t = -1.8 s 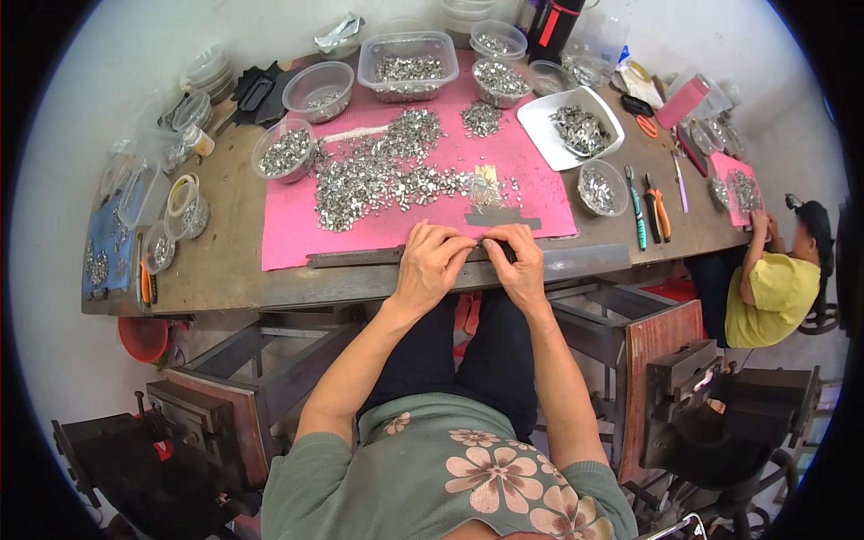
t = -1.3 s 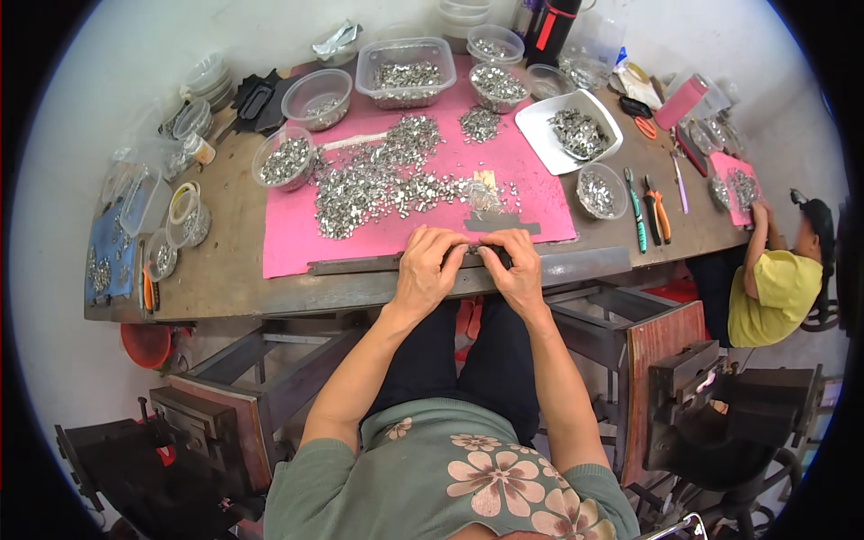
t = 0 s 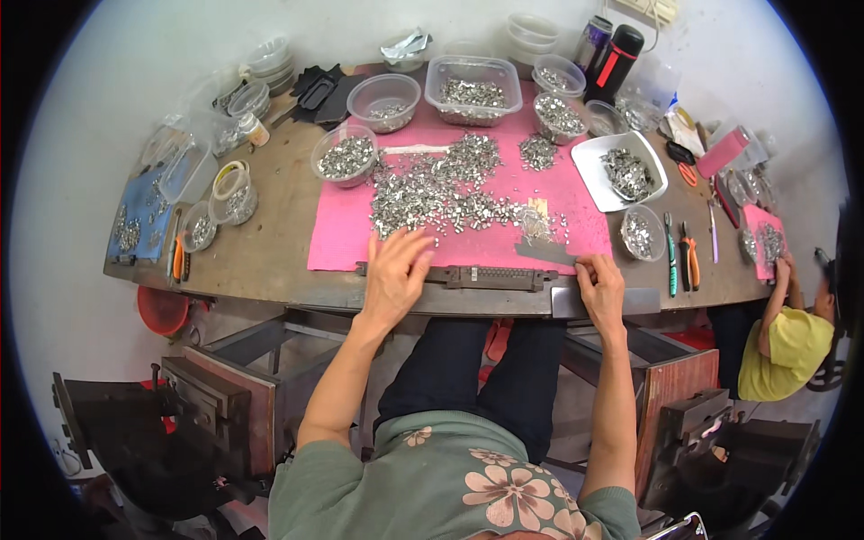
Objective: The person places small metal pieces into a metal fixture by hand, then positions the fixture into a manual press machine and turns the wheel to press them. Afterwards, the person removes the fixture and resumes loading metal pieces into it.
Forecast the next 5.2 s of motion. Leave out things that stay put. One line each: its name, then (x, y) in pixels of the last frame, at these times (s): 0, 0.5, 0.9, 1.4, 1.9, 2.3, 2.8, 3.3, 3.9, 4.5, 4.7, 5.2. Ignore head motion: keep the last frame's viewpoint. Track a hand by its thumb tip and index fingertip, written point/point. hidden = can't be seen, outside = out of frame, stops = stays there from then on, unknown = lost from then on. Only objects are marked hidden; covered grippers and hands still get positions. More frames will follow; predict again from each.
left hand: (434, 258)/(431, 242) (430, 240)/(428, 238) (428, 241)/(427, 239) (430, 242)/(426, 240) (429, 241)/(429, 239) (430, 247)/(426, 244) (431, 246)/(428, 244) (471, 278)/(472, 273) (440, 258)/(440, 231) (425, 243)/(425, 238) (433, 247)/(431, 242) (437, 248)/(431, 244)
right hand: (579, 267)/(582, 265) (583, 264)/(585, 261) (584, 265)/(585, 263) (585, 265)/(586, 263) (578, 267)/(580, 266) (577, 266)/(580, 265) (535, 280)/(539, 275) (537, 278)/(537, 274) (532, 265)/(532, 259) (462, 244)/(457, 236) stops

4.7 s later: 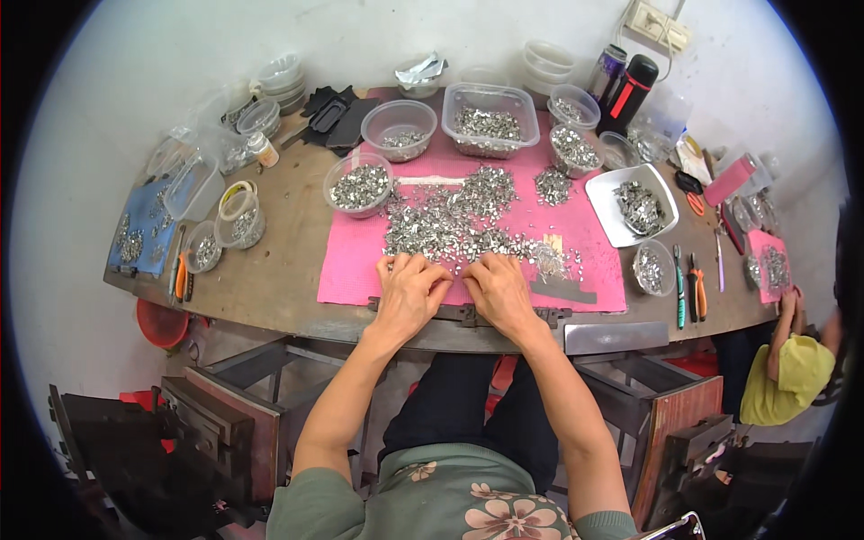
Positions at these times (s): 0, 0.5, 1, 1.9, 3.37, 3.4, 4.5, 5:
left hand: (446, 281)/(444, 276) (450, 281)/(444, 277) (461, 286)/(461, 282) (456, 287)/(459, 280) (450, 270)/(449, 265) (450, 271)/(449, 266) (505, 313)/(505, 307) (436, 281)/(441, 270)
right hand: (467, 280)/(468, 275) (472, 275)/(473, 272) (484, 283)/(487, 279) (509, 313)/(509, 306) (470, 270)/(469, 266) (469, 271)/(469, 267) (522, 313)/(523, 306) (499, 279)/(496, 275)

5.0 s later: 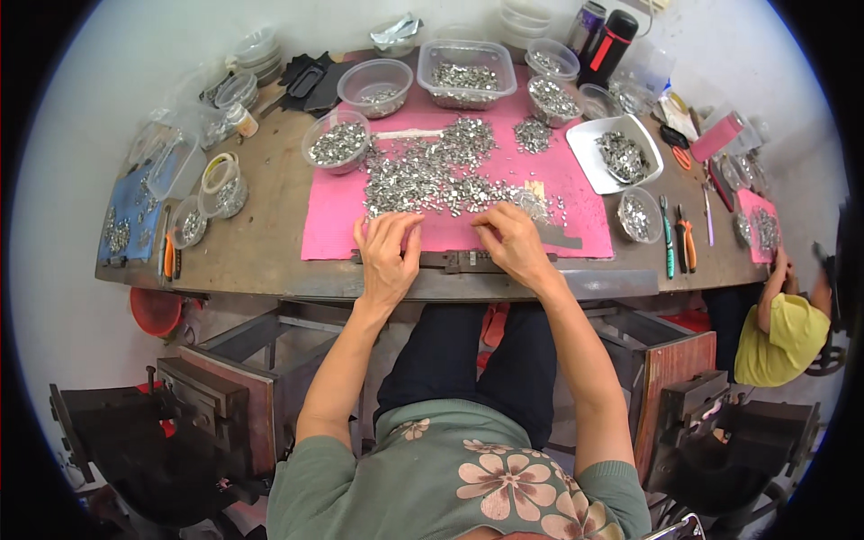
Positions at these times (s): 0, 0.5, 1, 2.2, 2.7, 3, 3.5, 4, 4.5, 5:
left hand: (417, 232)/(421, 221) (409, 237)/(414, 225) (407, 238)/(411, 228) (453, 248)/(453, 226) (448, 224)/(444, 219) (451, 224)/(447, 218) (480, 240)/(477, 236) (497, 253)/(494, 248) (499, 256)/(496, 249) (475, 250)/(475, 244)
right hand: (481, 228)/(477, 223) (448, 208)/(446, 205) (470, 216)/(471, 212) (486, 227)/(483, 220) (475, 215)/(476, 212) (476, 216)/(479, 213) (517, 258)/(520, 251) (522, 249)/(525, 242) (514, 259)/(516, 251) (508, 236)/(506, 230)

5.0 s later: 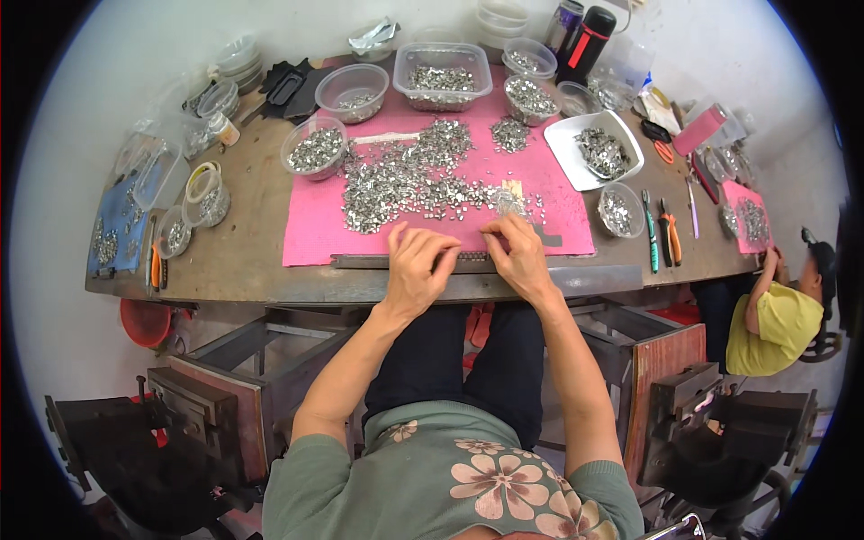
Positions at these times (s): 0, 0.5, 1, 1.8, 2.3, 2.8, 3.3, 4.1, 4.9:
left hand: (455, 251)/(454, 245) (426, 249)/(424, 242) unknown
right hand: (488, 236)/(486, 231) (422, 216)/(422, 209) (428, 211)/(433, 208) (427, 219)/(427, 216) (466, 222)/(468, 219) (496, 264)/(497, 255) (497, 257)/(499, 249) (501, 255)/(498, 246) (472, 226)/(470, 220)

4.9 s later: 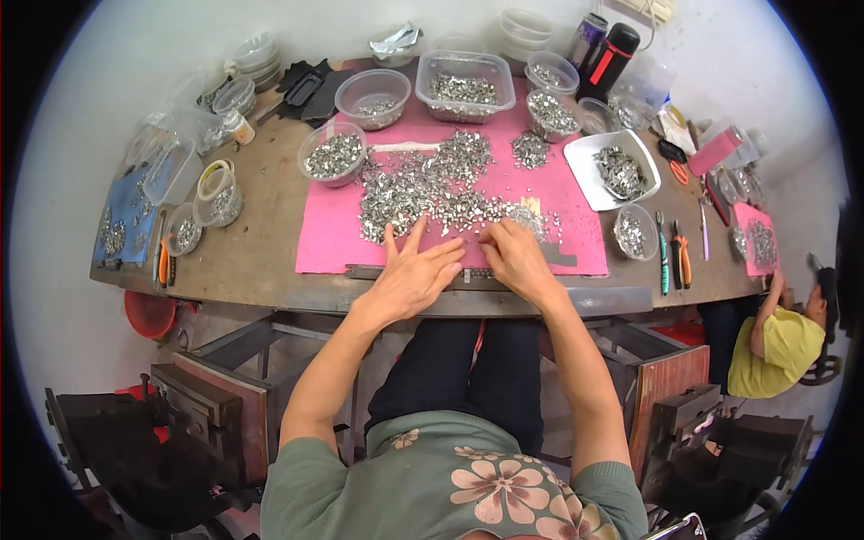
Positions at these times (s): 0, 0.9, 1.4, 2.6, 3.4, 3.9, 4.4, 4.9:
left hand: (453, 264)/(458, 246) (447, 247)/(440, 242) (445, 237)/(440, 237) (463, 267)/(462, 261) (454, 233)/(449, 229) (477, 264)/(474, 259) (474, 264)/(473, 258) (434, 228)/(430, 226)
right hand: (488, 240)/(486, 235) (472, 241)/(475, 236) (475, 242)/(479, 237) (488, 263)/(491, 258) (485, 236)/(490, 232) (496, 270)/(499, 263) (483, 224)/(483, 219) (501, 265)/(504, 261)

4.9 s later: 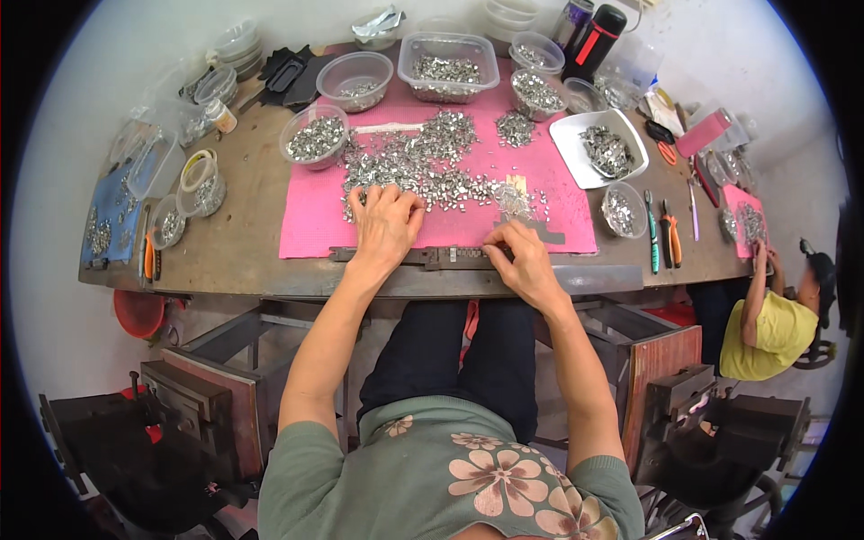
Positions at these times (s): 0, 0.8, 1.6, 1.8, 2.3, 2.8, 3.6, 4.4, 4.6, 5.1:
long dark hinged metal fixture: (463, 258) (463, 258) (463, 258) (463, 258) (463, 258) (463, 258) (463, 258) (502, 256) (496, 257) (482, 264)
left hand: (420, 211)/(416, 208) (475, 244)/(473, 240) (458, 210)/(457, 203) (460, 212)/(460, 205) (468, 219)/(465, 212) (489, 242)/(486, 238) (386, 255)/(373, 234) (492, 266)/(492, 244) (471, 263)/(478, 243) (472, 272)/(479, 256)
right hand: (489, 246)/(492, 242) (482, 205)/(491, 201) (506, 231)/(507, 228) (510, 232)/(511, 227) (509, 245)/(510, 243) (515, 246)/(510, 242) (505, 250)/(508, 242) (538, 253)/(545, 237) (536, 257)/(533, 250) (523, 184)/(527, 182)

